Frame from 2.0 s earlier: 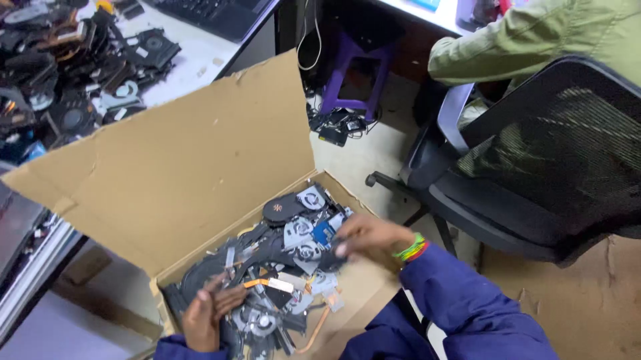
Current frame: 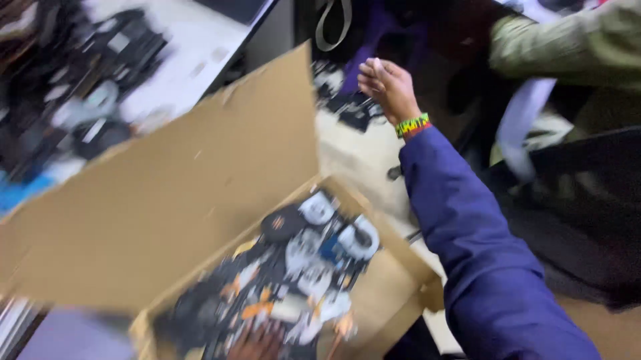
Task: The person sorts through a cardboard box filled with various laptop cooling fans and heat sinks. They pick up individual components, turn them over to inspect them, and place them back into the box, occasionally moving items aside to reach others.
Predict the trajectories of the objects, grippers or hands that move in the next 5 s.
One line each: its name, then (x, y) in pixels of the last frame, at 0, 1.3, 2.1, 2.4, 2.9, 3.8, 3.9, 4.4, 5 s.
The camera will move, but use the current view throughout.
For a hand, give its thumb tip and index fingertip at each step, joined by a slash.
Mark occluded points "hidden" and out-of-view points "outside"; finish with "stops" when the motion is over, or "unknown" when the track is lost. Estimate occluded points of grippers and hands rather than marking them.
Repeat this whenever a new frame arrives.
black and silver laptop fan: (359, 238) (359, 238) (359, 238) (359, 238) (370, 265) (237, 272) (232, 277) (273, 276) (286, 277)
small finned heat sink: hidden hidden (334, 245) (342, 220) (368, 217) (359, 280) (359, 297) (331, 338) (331, 338)
right hand: (377, 60)/(369, 64) (339, 209)/(330, 191) (337, 266)/(339, 235) (359, 239)/(355, 222) (391, 226)/(390, 214) (372, 269)/(358, 260) (371, 280)/(354, 274) (325, 314)/(307, 286) (301, 324)/(293, 313)

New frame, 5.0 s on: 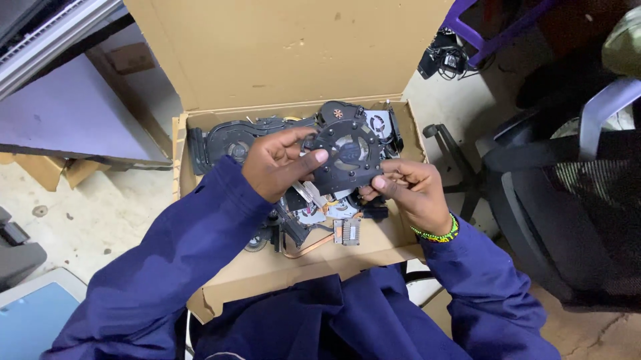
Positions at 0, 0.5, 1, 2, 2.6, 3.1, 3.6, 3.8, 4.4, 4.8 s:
black and silver laptop fan: (347, 155) (352, 155) (357, 156) (376, 160) (362, 175) (372, 175) (412, 162) (418, 160) (486, 167) (483, 194)
left hand: (325, 156)/(325, 135) (333, 156)/(333, 134) (334, 158)/(328, 130) (341, 182)/(343, 147) (324, 163)/(324, 152) (327, 164)/(331, 162) (314, 171)/(316, 162) (297, 152)/(296, 151) (320, 201)/(327, 143) (371, 200)/(375, 178)
right hand: (372, 181)/(366, 171) (376, 179)/(371, 170) (383, 176)/(381, 155) (397, 163)/(400, 147) (384, 195)/(393, 195) (391, 190)/(410, 195) (414, 178)/(426, 184) (427, 170)/(449, 184) (455, 198)/(462, 181) (449, 207)/(452, 201)

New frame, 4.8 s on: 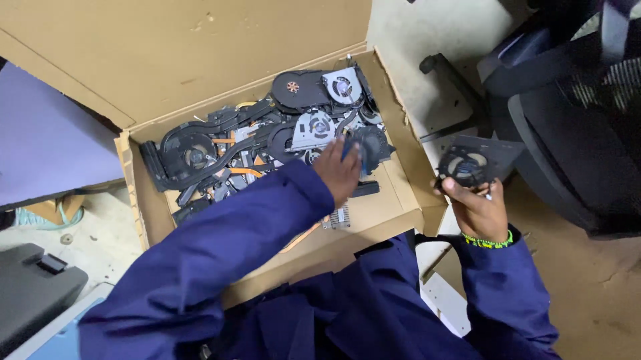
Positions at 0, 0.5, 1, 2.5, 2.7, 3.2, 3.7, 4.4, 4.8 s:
black and silver laptop fan: (475, 163) (471, 159) (469, 160) (464, 164) (460, 161) (444, 160) (436, 161) (440, 158) (425, 156)
blue circuit board: (354, 153) (351, 198) stops
silver laptop fan with black hub: (314, 130) (325, 131) (326, 159) (310, 216) stops
silver laptop fan with slotted plate: hidden hidden hidden (339, 152) (325, 198) (338, 205) stops
left hand: (359, 177)/(359, 152) (335, 139)/(334, 123) (309, 152)/(314, 149) (333, 133)/(335, 132) (337, 178)/(336, 173) (360, 169)/(372, 141) (363, 172)/(377, 133) (358, 172)/(367, 137) (354, 168)/(366, 137)
right hand: (440, 179)/(443, 171) (438, 176)/(446, 163) (432, 175)/(436, 172) (431, 180)/(439, 163) (434, 180)/(444, 160) (426, 178)/(434, 166) (424, 189)/(423, 175) (432, 176)/(431, 185) (418, 173)/(420, 177)

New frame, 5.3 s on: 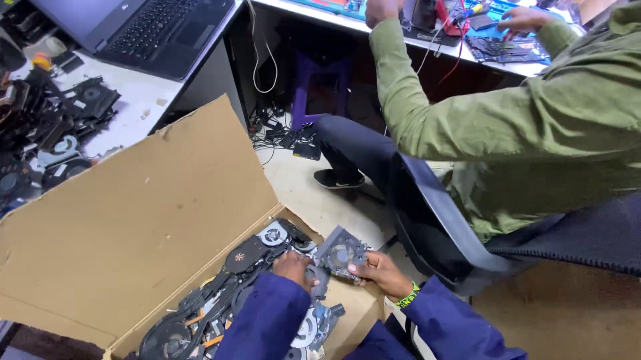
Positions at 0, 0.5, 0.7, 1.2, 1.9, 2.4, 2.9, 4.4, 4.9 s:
black and silver laptop fan: (343, 254) (341, 251) (342, 252) (347, 257) outside (363, 263) (325, 247) (327, 272) (331, 276)
open cardboard box: (235, 305) (235, 305) (235, 305) (235, 305) (235, 305) (235, 305) (235, 305) (266, 307) (261, 310)
left hand: (313, 282)/(309, 264) (307, 276)/(306, 265) (300, 274)/(307, 266) (292, 282)/(306, 265) (305, 282)/(303, 267) (303, 281)/(301, 266) (249, 269)/(242, 255) (117, 354)/(124, 344) (116, 337)/(130, 336)
right hand: (348, 269)/(352, 270) (348, 272)/(349, 270) (347, 271)/(348, 268) (356, 277)/(359, 273) outside (382, 260)/(380, 255) (335, 243)/(332, 235) (336, 262)/(335, 256) (341, 266)/(341, 261)

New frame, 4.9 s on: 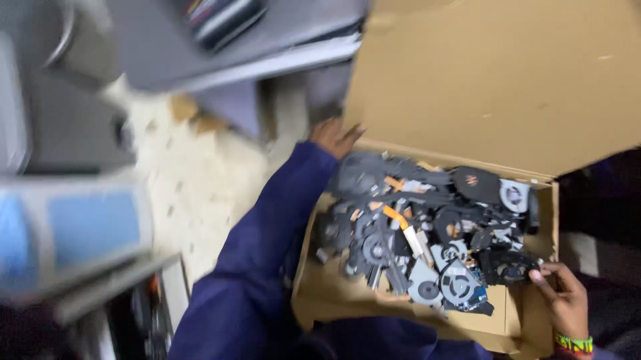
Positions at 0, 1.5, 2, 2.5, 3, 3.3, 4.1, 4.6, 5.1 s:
black and silver laptop fan: (509, 266) (522, 262) (516, 269) (526, 285) (542, 299) (546, 305) (547, 318) (520, 307) (523, 306)
open cardboard box: (436, 220) (422, 223) (417, 212) stops
left hand: (362, 125)/(351, 129) (354, 143)/(337, 108) (443, 293)/(474, 244) (509, 306)/(547, 253) (522, 319)/(566, 270) (525, 330)/(566, 279) (519, 350)/(545, 280) (506, 285)/(493, 329) (515, 311)/(502, 327)
right hand: (533, 273)/(539, 271) (550, 267)/(553, 266) (547, 285)/(545, 277) (550, 297)/(543, 288) (560, 313)/(551, 305) (563, 316)/(554, 308) (584, 332)/(566, 292) (552, 302)/(540, 325) (559, 314)/(543, 322)

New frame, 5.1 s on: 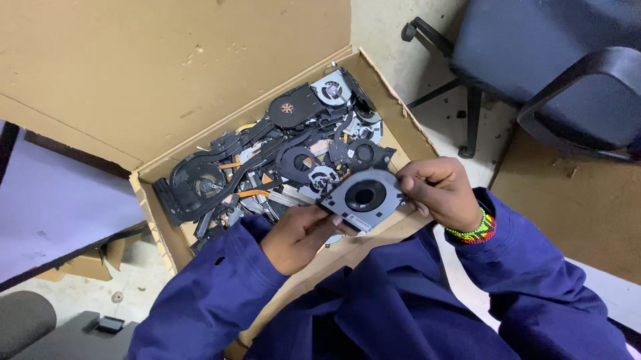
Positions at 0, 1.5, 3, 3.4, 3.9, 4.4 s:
black and silver laptop fan: (364, 200) outside (441, 154) (447, 152) (455, 151) (457, 148)
black laptop fan with heat pipe: (364, 154) (364, 154) (364, 154) (364, 154) (376, 154) (359, 123)
left hand: (346, 216)/(353, 236) (290, 185)/(307, 191) (303, 199)/(308, 161) (343, 198)/(346, 169) (374, 147)/(377, 128) (338, 119)/(336, 105)
right hand: (400, 179)/(399, 194) outside (459, 165)/(460, 143) (468, 155)/(468, 142) (474, 155)/(473, 142) (476, 155)/(473, 140)

